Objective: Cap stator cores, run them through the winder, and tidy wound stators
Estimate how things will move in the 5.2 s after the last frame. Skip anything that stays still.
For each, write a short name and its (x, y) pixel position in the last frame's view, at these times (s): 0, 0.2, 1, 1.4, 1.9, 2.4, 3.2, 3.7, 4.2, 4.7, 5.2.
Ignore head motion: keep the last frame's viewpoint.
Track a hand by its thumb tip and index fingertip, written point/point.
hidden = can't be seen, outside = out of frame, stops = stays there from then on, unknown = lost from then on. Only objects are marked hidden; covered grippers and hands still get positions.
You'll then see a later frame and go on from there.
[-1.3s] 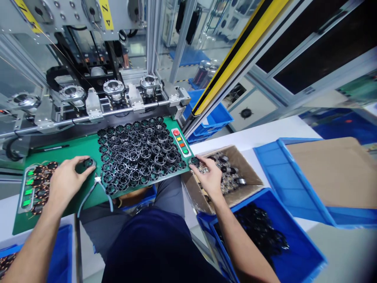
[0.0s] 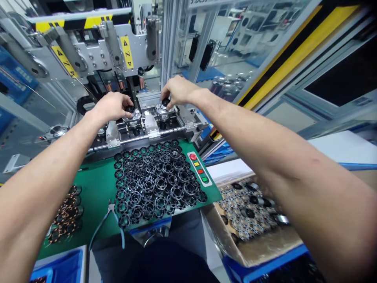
black-capped steel stator core: (130, 109) (132, 109) (131, 117) stops
black-capped steel stator core: (166, 101) (166, 102) (165, 109) stops
black-capped steel stator core: hidden hidden hidden (140, 191) (96, 196) (99, 198) (100, 199) (36, 165) (46, 133) (55, 131) (54, 134)
black-capped steel stator core: hidden hidden hidden (161, 192) (232, 204) (222, 201) (217, 200) (212, 172) (79, 124) (85, 127) (86, 126)
left hand: (132, 117)/(131, 106) (132, 116)/(131, 106) (147, 173)/(143, 152) (144, 193)/(145, 176) (102, 195)/(97, 185) (107, 193)/(101, 187) (107, 195)/(101, 188) (50, 168)/(45, 154) (57, 137)/(56, 126) (61, 137)/(62, 128) (62, 139)/(63, 125)
right hand: (160, 109)/(161, 100) (163, 109)/(161, 101) (163, 160)/(155, 145) (163, 191)/(156, 179) (221, 205)/(229, 190) (212, 201)/(220, 192) (215, 200)/(220, 191) (205, 176)/(214, 158) (95, 125)/(89, 118) (99, 129)/(93, 123) (98, 132)/(94, 123)

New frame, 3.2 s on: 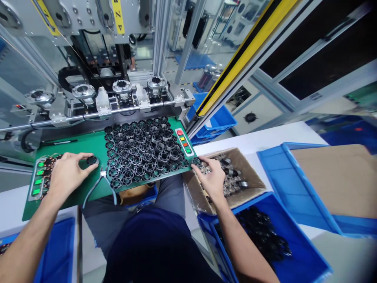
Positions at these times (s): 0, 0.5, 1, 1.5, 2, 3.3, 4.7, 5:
black-capped steel stator core: (91, 161) (20, 117) (25, 95) (36, 95) (34, 97) (5, 108) hidden hidden
black-capped steel stator core: (196, 162) (193, 123) (65, 84) (71, 90) (72, 89) (73, 98) hidden hidden
copper-wound stator: (65, 193) (65, 193) (65, 193) (65, 193) (65, 193) (65, 193) (152, 223) (156, 215)
left hand: (98, 161)/(92, 157) (36, 126)/(27, 114) (38, 102)/(36, 91) (43, 103)/(42, 94) (44, 105)/(44, 90) (25, 177)/(16, 165) (136, 253)/(126, 246) (127, 241)/(130, 240)
right hand: (194, 162)/(199, 157) (187, 132)/(195, 117) (82, 91)/(74, 83) (86, 97)/(79, 90) (86, 100)/(80, 91) (133, 88)/(133, 75) (129, 253)/(123, 231) (133, 241)/(128, 225)

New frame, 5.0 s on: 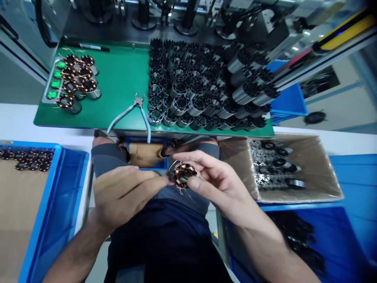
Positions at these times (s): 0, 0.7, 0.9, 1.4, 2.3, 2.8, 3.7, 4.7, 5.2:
copper-wound stator: (183, 175) (196, 182) (184, 188) (189, 183) (172, 175) (161, 171) (168, 174) (175, 185) (187, 180)
left hand: (158, 184)/(164, 183) (169, 173)/(168, 177) (174, 178)/(174, 172) (160, 169)/(157, 173) (183, 173)/(176, 159) (176, 166)/(169, 156) (182, 169)/(172, 161) (182, 189)/(185, 181) (180, 189)/(189, 180)
right hand: (182, 181)/(175, 157) (198, 179)/(188, 146) (186, 186)/(179, 152) (188, 179)/(185, 148) (188, 172)/(191, 164) (198, 166)/(200, 160) (174, 171)/(174, 159) (185, 187)/(190, 189) (185, 194)/(199, 199)

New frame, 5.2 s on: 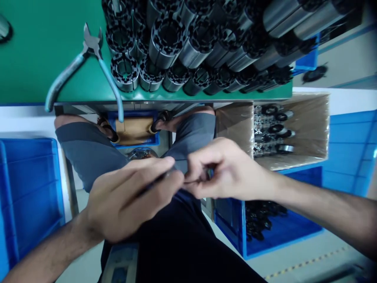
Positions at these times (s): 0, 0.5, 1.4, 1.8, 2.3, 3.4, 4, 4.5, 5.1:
copper-wound stator: (176, 171) (169, 179) (81, 145) (42, 12) stops
copper-wound stator: outside outside outside outside outside (167, 151) (166, 156) (163, 167) (158, 165)
left hand: (167, 186)/(178, 176) (169, 192)/(185, 185) (85, 156)/(83, 154) (4, 18)/outside outside (136, 175)/(122, 154) (143, 163)/(134, 154) (151, 169)/(149, 162) (166, 193)/(144, 151)
right hand: (173, 198)/(192, 194) (173, 194)/(186, 200) (199, 167)/(207, 172) unknown

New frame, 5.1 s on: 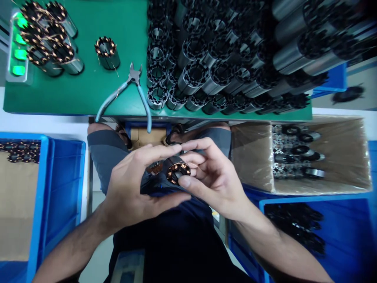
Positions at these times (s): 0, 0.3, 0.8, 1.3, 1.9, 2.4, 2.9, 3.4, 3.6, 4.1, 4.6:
copper-wound stator: (178, 171) (178, 174) (163, 171) (163, 174) (175, 184) (178, 185) (189, 184) (190, 183) (175, 177) (177, 182) (89, 80)
left hand: (186, 196)/(175, 155) (182, 185)/(179, 149) (179, 171)/(165, 158) (181, 171)/(171, 160) (175, 166)/(182, 174) (185, 194)/(191, 181) (184, 190)/(196, 187) (188, 191)/(196, 197) (176, 185)/(183, 172) (178, 185)/(186, 177) (94, 88)/(89, 86)
right hand: (172, 186)/(179, 150) (173, 193)/(177, 152) (191, 172)/(198, 164) (184, 174)/(188, 154) (184, 178)/(185, 182) unknown

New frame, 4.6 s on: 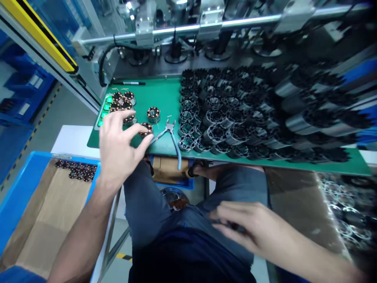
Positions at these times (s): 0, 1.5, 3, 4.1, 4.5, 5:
copper-wound stator: (145, 130) (158, 125) stops
copper-wound stator: hidden (230, 185) (199, 209) (192, 210) (184, 202) (208, 227)
left hand: (149, 136)/(146, 135) (186, 209)/(196, 209) (212, 221)/(206, 185) (220, 210)/(206, 201) (205, 208)/(215, 205) (215, 226)/(216, 216)
right hand: (215, 220)/(212, 224) (247, 191)/(237, 177) (204, 221)/(202, 185) (208, 214)/(207, 191) (209, 206)/(211, 207) (221, 221)/(231, 232)

